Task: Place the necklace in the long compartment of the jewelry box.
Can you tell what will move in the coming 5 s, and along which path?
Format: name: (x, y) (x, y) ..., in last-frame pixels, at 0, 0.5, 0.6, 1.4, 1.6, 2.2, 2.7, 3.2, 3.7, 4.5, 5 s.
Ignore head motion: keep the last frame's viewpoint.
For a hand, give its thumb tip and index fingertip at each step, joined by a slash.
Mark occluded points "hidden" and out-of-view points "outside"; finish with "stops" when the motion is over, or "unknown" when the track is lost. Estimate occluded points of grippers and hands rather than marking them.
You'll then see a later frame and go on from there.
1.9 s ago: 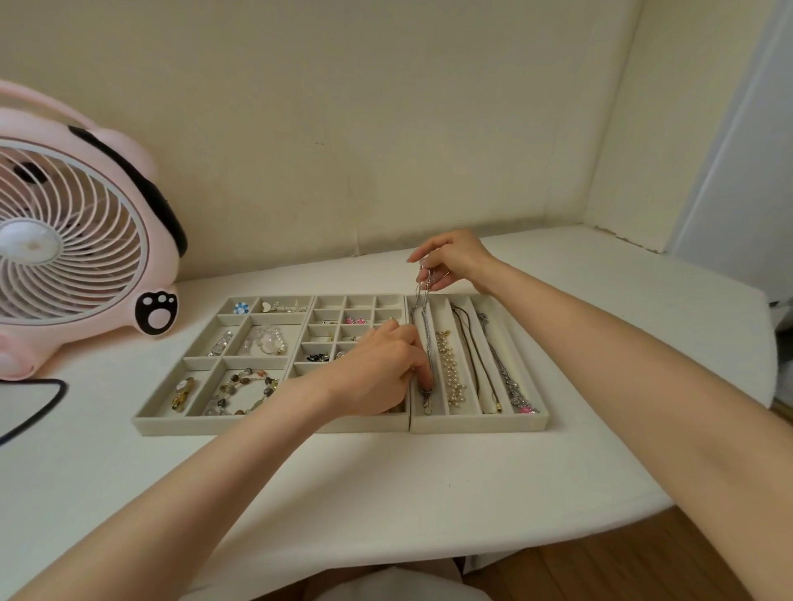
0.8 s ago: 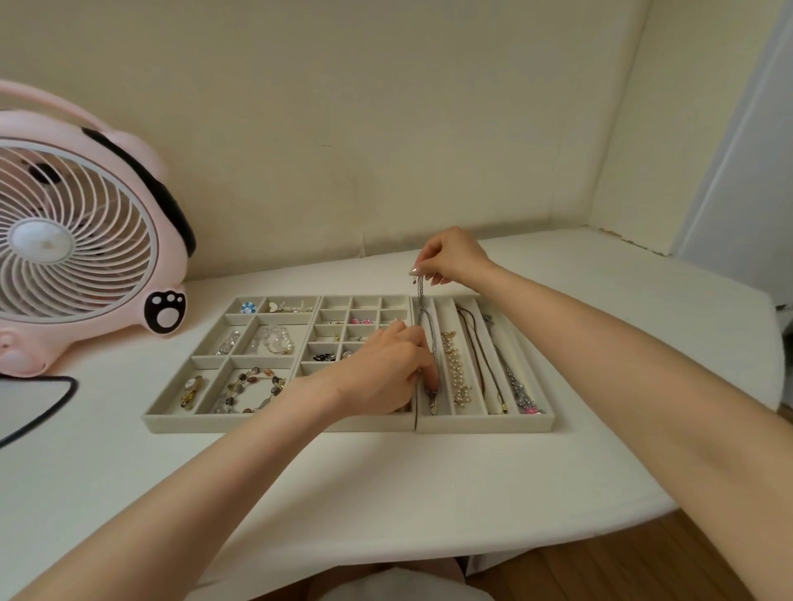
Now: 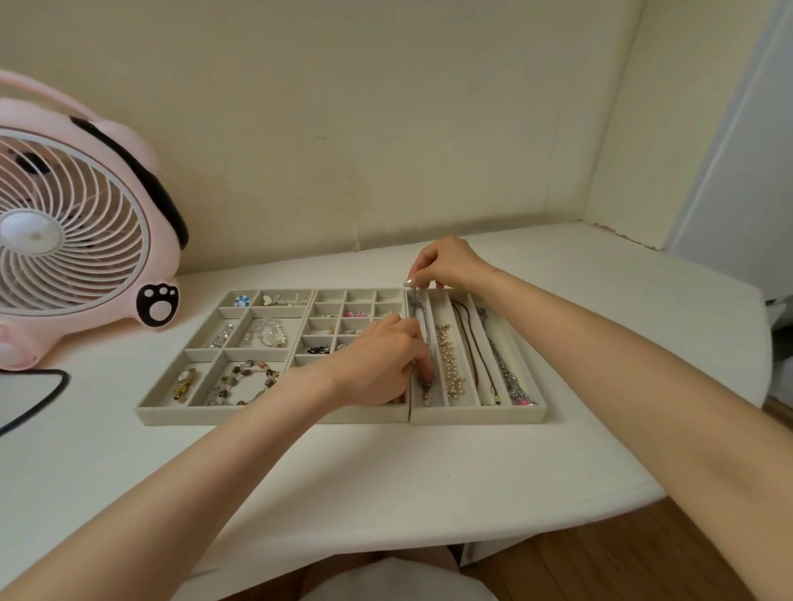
silver chain necklace: (421, 335) (422, 338) (423, 338) (422, 339) (423, 339) (425, 356) stops
pearl and gold necklace: (449, 361) (449, 361) (449, 361) (449, 361) (449, 361) (450, 362) (449, 347) (448, 332) (442, 322) (449, 318) (443, 324)
left hand: (410, 355)/(437, 375) (407, 354)/(436, 374) (406, 354)/(435, 374) (403, 352)/(437, 375) (401, 351)/(437, 376) (412, 333)/(434, 342) (440, 309)/(427, 286) (434, 288)/(429, 295) (443, 286)/(440, 296) (446, 272)/(438, 279) (422, 273)/(422, 267)
right hand: (407, 288)/(411, 284) (412, 276)/(413, 279) (429, 276)/(412, 282) (427, 296)/(408, 305) (432, 285)/(415, 292) (439, 330)/(438, 324) (444, 295)/(446, 293) (453, 280)/(441, 274) (450, 263)/(442, 255) (441, 256)/(433, 243) (447, 272)/(435, 259)

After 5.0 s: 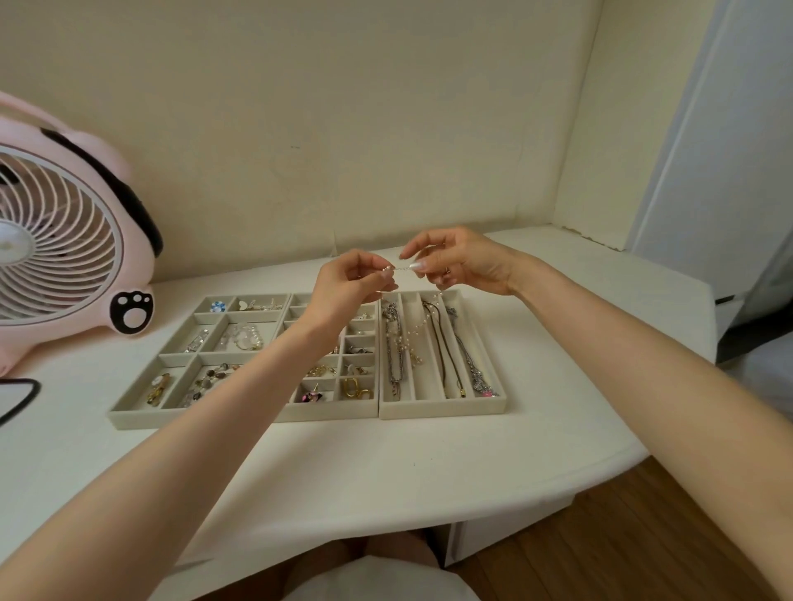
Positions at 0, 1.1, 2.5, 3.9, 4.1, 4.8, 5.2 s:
pearl and gold necklace: (406, 322) (410, 263) (412, 307) (403, 290) (414, 302) (421, 330) (418, 333)
left hand: (390, 275)/(390, 269) (362, 303)/(392, 307) (425, 357)/(421, 363) (351, 356)/(369, 351) (403, 353)/(396, 352) (425, 384)/(432, 390) (412, 383)/(428, 394)
right hand: (414, 274)/(402, 261) (412, 196)/(422, 196) (407, 266)/(418, 264) (423, 262)/(431, 259) (429, 260)/(430, 258) (409, 282)/(411, 278) (405, 297)/(405, 289)

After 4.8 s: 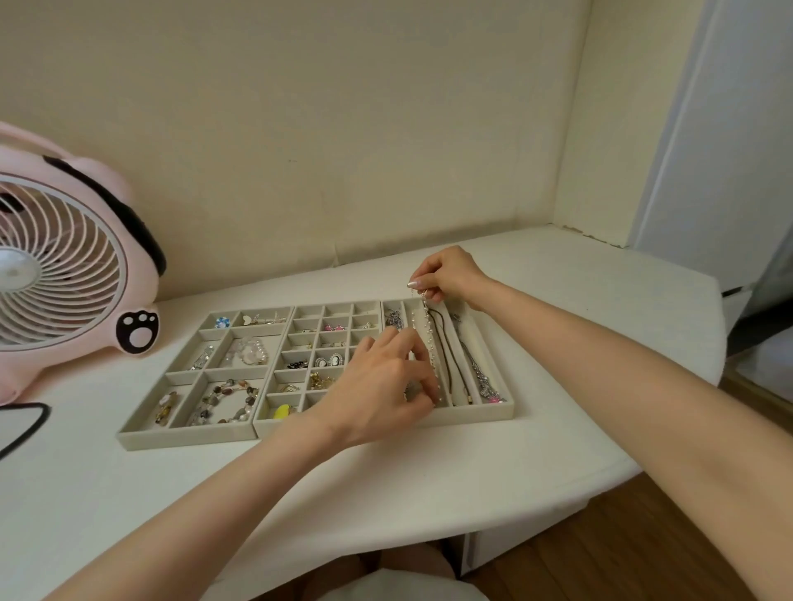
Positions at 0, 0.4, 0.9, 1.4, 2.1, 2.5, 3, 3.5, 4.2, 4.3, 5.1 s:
pearl and gold necklace: (425, 337) (423, 340) (424, 341) (423, 345) (416, 319) stops
dark cord necklace: (451, 354) (451, 354) (451, 354) (451, 354) (449, 348) (452, 339) (458, 337) (446, 321) (445, 320) (445, 322) (444, 329)
left hand: (432, 392)/(439, 398) (418, 392)/(435, 402) (412, 385)/(440, 393) (408, 382)/(434, 388) (399, 321)/(418, 316) (442, 293)/(419, 272) (427, 305)/(446, 302) (445, 373)/(471, 387) (440, 381)/(469, 390) stops
right hand: (412, 289)/(413, 285) (407, 304)/(407, 297) (407, 307)/(405, 302) (433, 301)/(432, 295) (430, 297)/(438, 293) (439, 277)/(444, 274) (434, 277)/(433, 274) (427, 270)/(429, 270) (422, 276)/(425, 274) (421, 280)/(425, 278) (426, 305)/(426, 297)

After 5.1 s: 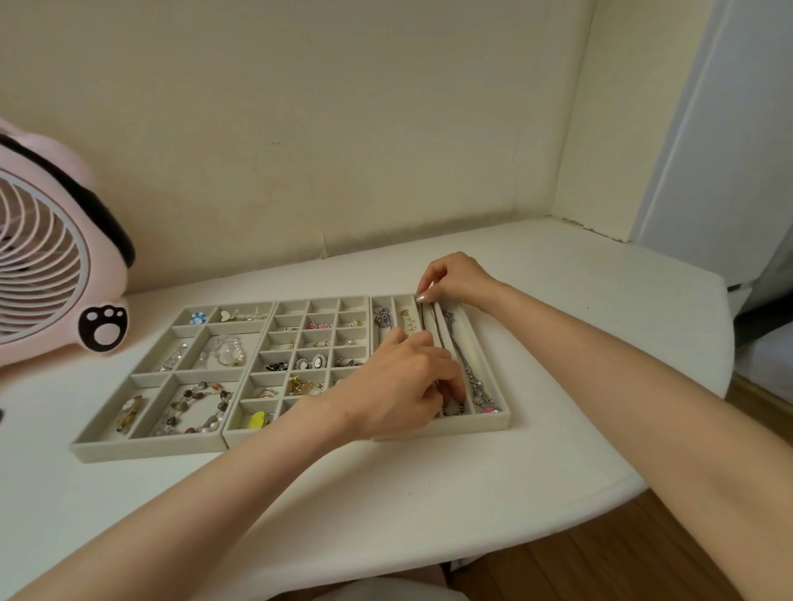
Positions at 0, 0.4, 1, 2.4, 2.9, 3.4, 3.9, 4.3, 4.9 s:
dark cord necklace: (434, 335) (436, 317) stops
silver necklace with pink pendant: (471, 377) (471, 377) (475, 376) (469, 340) stops
left hand: (433, 388)/(464, 398) (428, 374)/(463, 371) (430, 367)/(472, 370) (445, 379)/(482, 383) (445, 382)/(481, 380) (446, 384)/(483, 387) (450, 388)/(479, 402) stops
right hand: (418, 302)/(418, 293) (435, 288)/(438, 281) (442, 310)/(450, 298) (454, 277)/(441, 270) (445, 276)/(434, 270) (442, 274)/(434, 267) (443, 271)/(436, 265) (445, 266)/(438, 259) (439, 280)/(432, 273)

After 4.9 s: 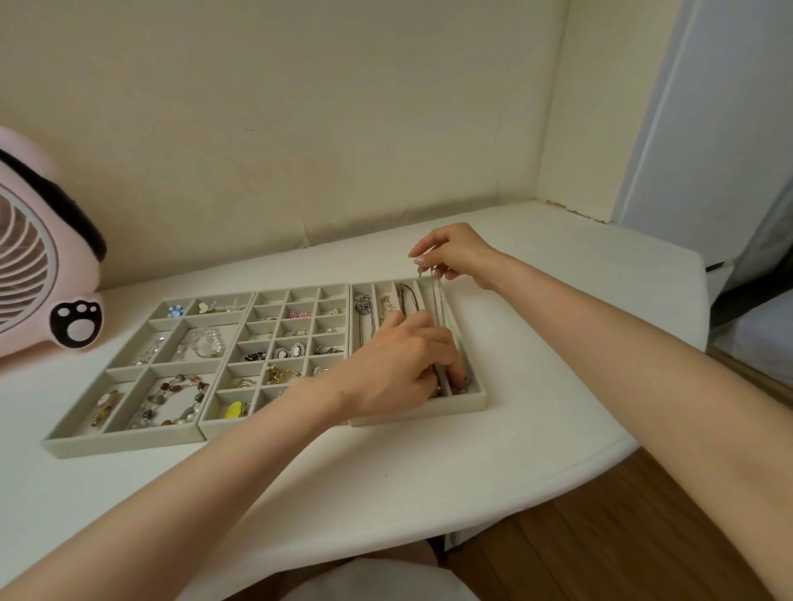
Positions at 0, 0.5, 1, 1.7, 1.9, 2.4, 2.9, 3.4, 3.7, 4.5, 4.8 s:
right hand: (419, 265)/(412, 258) (418, 273)/(413, 266) (431, 285)/(419, 273) (429, 285)/(415, 274) (430, 286)/(415, 275) (433, 275)/(412, 264) (436, 261)/(417, 249) (433, 258)/(419, 246) (434, 253)/(422, 240) (431, 277)/(415, 261) (437, 274)/(416, 262)

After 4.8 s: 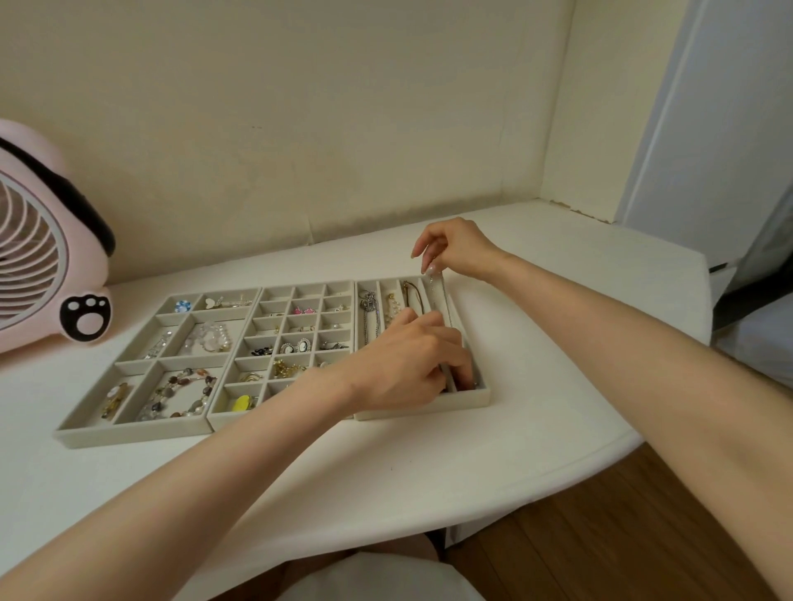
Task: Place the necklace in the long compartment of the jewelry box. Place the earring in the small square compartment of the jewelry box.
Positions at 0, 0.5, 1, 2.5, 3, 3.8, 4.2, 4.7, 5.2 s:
silver necklace with pink pendant: (445, 316) (445, 317) (445, 318) (456, 285) stops
beige tray with long compartments: (418, 344) (418, 344) (418, 344) (418, 344) (417, 342) (428, 296) (421, 299) stops
beige earring tray with square compartments: (295, 348) (295, 348) (295, 348) (295, 348) (293, 352) (317, 355) (325, 360) (337, 393) (347, 423)
left hand: (432, 368)/(468, 381) (433, 370)/(468, 381) (436, 367)/(469, 380) (283, 324)/(293, 323) (369, 412)/(356, 386) (404, 410)/(391, 395) (286, 275)/(293, 276) (284, 303)/(289, 305) (298, 335)/(298, 330)
right hand: (442, 272)/(421, 260) (443, 272)/(423, 261) (443, 283)/(421, 272) (442, 293)/(445, 292) (458, 302)/(445, 298) (460, 263)/(449, 265) (361, 272)/(355, 275) (347, 299)/(337, 303) (313, 296)/(308, 300)

